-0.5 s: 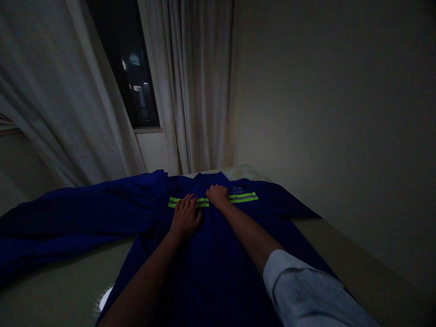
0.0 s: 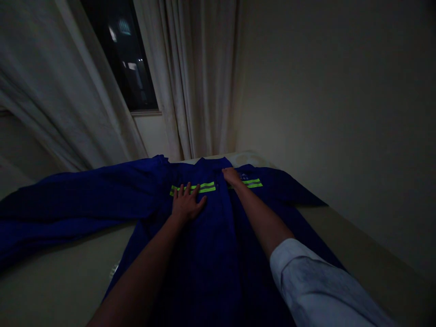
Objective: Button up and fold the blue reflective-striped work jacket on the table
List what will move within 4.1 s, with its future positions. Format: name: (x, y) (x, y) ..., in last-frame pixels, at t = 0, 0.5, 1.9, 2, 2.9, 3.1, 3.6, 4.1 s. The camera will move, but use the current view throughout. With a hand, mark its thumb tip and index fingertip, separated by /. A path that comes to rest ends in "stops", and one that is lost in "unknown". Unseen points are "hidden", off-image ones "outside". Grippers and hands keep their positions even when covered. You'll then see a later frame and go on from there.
blue work jacket with reflective stripes: (218, 232) (223, 239) (233, 258) (234, 261) (235, 302) (237, 313) (238, 318) (232, 313)
left hand: (206, 197)/(198, 185) (204, 197)/(202, 187) (209, 199)/(203, 186) (208, 199)/(202, 187) (239, 323)/(238, 282) outside outside outside
right hand: (221, 169)/(221, 174) (209, 220)/(211, 215) outside outside outside outside outside unknown

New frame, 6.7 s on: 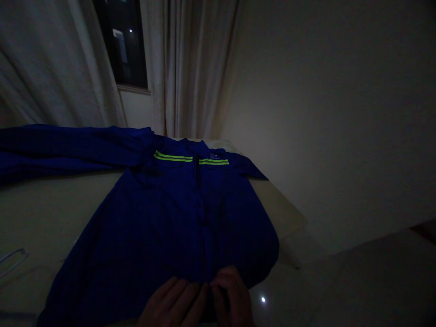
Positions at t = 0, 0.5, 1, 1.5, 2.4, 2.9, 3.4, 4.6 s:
left hand: (197, 309)/(209, 289) (201, 292)/(206, 285) (197, 296)/(203, 300) (196, 296)/(204, 299) (196, 296)/(203, 300) (196, 299)/(203, 301) (196, 296)/(202, 302) (197, 320)/(206, 314)
right hand: (218, 287)/(214, 288) (220, 291)/(215, 285) (217, 296)/(208, 288) (217, 299)/(209, 292) (216, 301)/(206, 292) (215, 299)/(207, 293) (215, 298)/(208, 294) (210, 311)/(205, 304)

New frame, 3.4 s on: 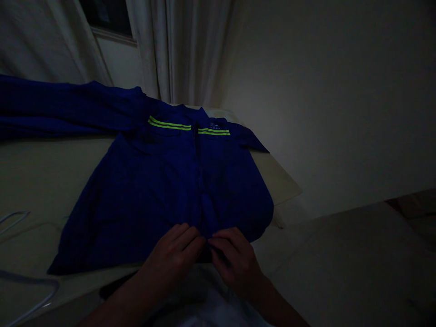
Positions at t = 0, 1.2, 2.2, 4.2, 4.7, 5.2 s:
left hand: (198, 245)/(203, 250) (199, 262)/(207, 258) (197, 265)/(208, 256) unknown
right hand: (215, 247)/(209, 244) (210, 256)/(206, 251) (205, 240)/(207, 237) (199, 130)/(197, 131) (199, 121)/(198, 121) (201, 210)/(207, 203)

